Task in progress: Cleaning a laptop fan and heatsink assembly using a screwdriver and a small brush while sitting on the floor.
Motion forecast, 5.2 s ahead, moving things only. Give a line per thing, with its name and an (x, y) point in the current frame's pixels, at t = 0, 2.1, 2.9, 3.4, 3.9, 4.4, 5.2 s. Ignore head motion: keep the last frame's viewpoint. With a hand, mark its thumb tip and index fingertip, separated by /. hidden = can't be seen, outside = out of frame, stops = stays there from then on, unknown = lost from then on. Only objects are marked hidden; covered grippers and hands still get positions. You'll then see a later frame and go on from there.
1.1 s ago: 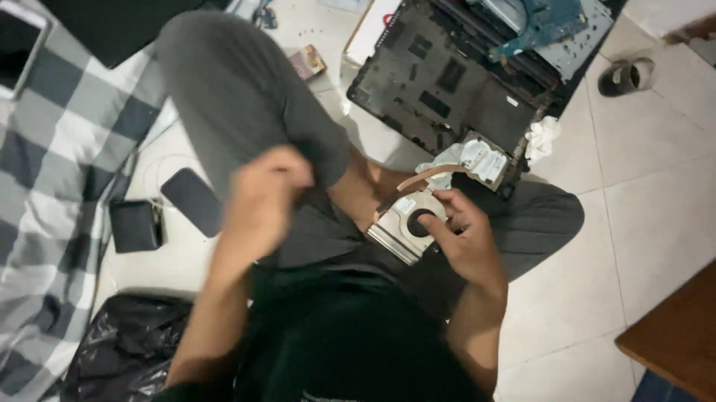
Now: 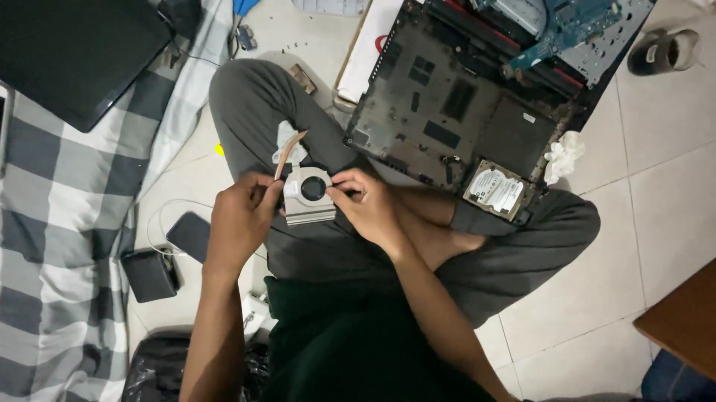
left hand: (280, 186)/(274, 191) outside outside/(283, 3) outside (273, 106)/(285, 97) (442, 182)/(448, 183) (462, 201)/(469, 201)
right hand: (329, 191)/(332, 178) (506, 76)/(494, 30) (478, 273)/(466, 270) (479, 263)/(468, 255) (408, 281)/(395, 263) (463, 233)/(468, 210) (479, 234)/(483, 216)

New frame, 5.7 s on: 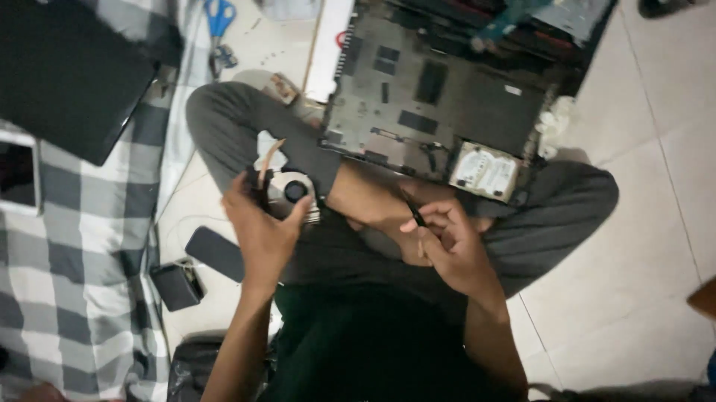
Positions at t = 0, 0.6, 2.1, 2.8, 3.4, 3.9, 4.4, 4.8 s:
laptop fan and heatsink assembly: (288, 192) (295, 198) (414, 156) (422, 159) (392, 137) (394, 99) (390, 103) (359, 131)
black precision screwdriver: (417, 217) (399, 222) (505, 257) (508, 259) (490, 252) (509, 205) (490, 197) (473, 227)
left hand: (309, 204)/(248, 176) (291, 190)/(284, 190) (355, 161)/(446, 96) (375, 168)/(454, 98) (372, 156)/(411, 77) (395, 143)/(413, 67) (388, 136)/(400, 61) (299, 160)/(379, 81)
right hand: (423, 230)/(421, 212) (398, 237)/(395, 210) (514, 276)/(493, 241) (514, 278)/(493, 242) (473, 253)/(464, 236) (487, 191)/(512, 195) (478, 195)/(490, 182) (464, 214)/(460, 228)

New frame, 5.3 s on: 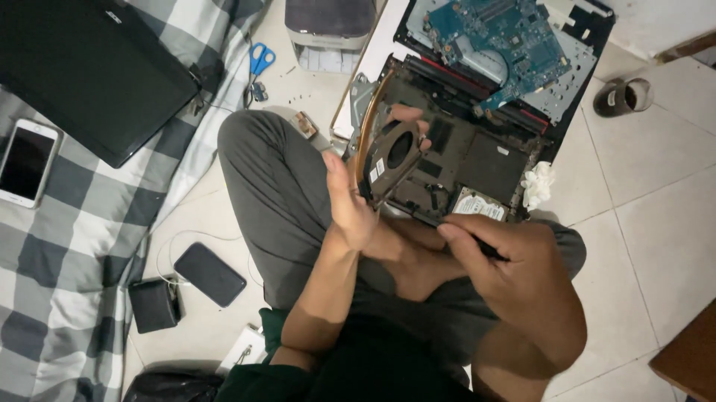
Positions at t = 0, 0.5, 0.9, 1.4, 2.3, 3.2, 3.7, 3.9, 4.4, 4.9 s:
laptop fan and heatsink assembly: (390, 154) (378, 148) (374, 151) (381, 152) (353, 157) (338, 157) (339, 158) (336, 159) (330, 157) (341, 154)
black precision screwdriver: (475, 241) (441, 223) (445, 223) (433, 218) (393, 213) (398, 223) (400, 224) (392, 221) (389, 220) (399, 220)
left hand: (331, 152)/(409, 116) (316, 147)/(398, 113) (314, 149)/(397, 110) (313, 153)/(404, 115) (285, 168)/(372, 112) (264, 170)/(351, 116) (271, 173)/(351, 115) (269, 175)/(346, 115) (262, 177)/(340, 112) (276, 172)/(351, 112)
right hand: (448, 236)/(441, 228) (431, 232)/(430, 215) (433, 229)/(432, 215) (428, 234)/(439, 229) (408, 229)/(463, 254) (379, 241)/(430, 240) (381, 239)/(436, 243) (390, 235)/(425, 239) (385, 236)/(431, 251) (396, 234)/(431, 239)

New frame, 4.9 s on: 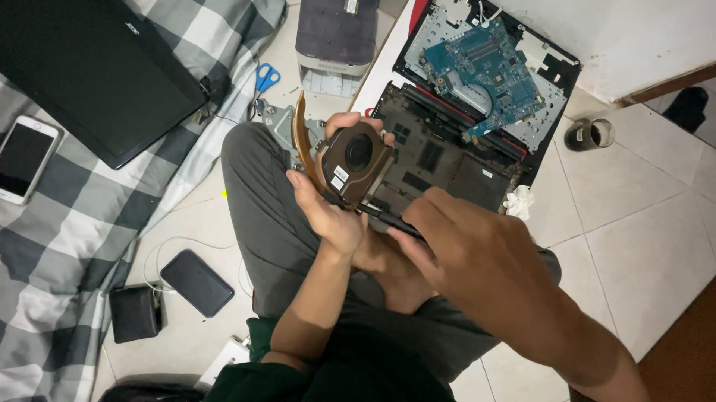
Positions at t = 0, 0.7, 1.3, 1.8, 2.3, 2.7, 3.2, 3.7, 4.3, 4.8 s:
laptop fan and heatsink assembly: (349, 160) (346, 154) (343, 154) (335, 147) (344, 140) (349, 140) (345, 140) (275, 217) (336, 181) (336, 181)
black precision screwdriver: (397, 223) (390, 216) (396, 224) (412, 225) (417, 222) (416, 222) (425, 223) (469, 241) (430, 256) (426, 254)
left hand: (291, 171)/(360, 124) (293, 169)/(362, 122) (289, 170)/(360, 122) (293, 167)/(361, 121) (298, 163)/(365, 116) (301, 167)/(365, 116) (285, 157)/(329, 106) (263, 218)/(273, 201) (344, 220)/(349, 212) (403, 235)/(403, 220)
right hand: (394, 236)/(426, 240) (397, 234)/(426, 244) (392, 234)/(406, 228) (407, 230)/(404, 215) (410, 231)/(407, 213) (412, 231)/(410, 218) (417, 229)/(420, 218) (465, 235)/(453, 237) (426, 250)/(416, 253) (428, 257)/(417, 262)

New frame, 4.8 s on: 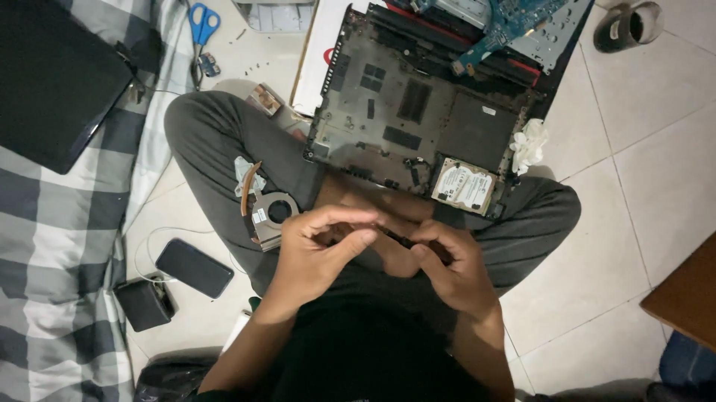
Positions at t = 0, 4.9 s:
left hand: (378, 232)/(377, 214) outside

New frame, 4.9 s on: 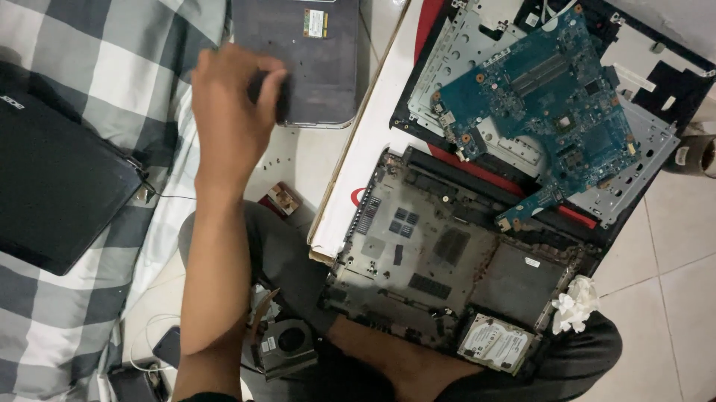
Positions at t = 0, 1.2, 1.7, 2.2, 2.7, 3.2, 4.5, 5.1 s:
laptop fan and heatsink assembly: (284, 341) (284, 341) (284, 341) (284, 341) (280, 347) outside outside outside
black precision screwdriver: hidden hidden hidden hidden (374, 365) outside outside outside
left hand: (279, 70)/(280, 72) (315, 107)/(331, 104) (306, 103)/(330, 100) (223, 244)/(232, 249) (288, 337)/(250, 308) outside/(264, 391) outside outside

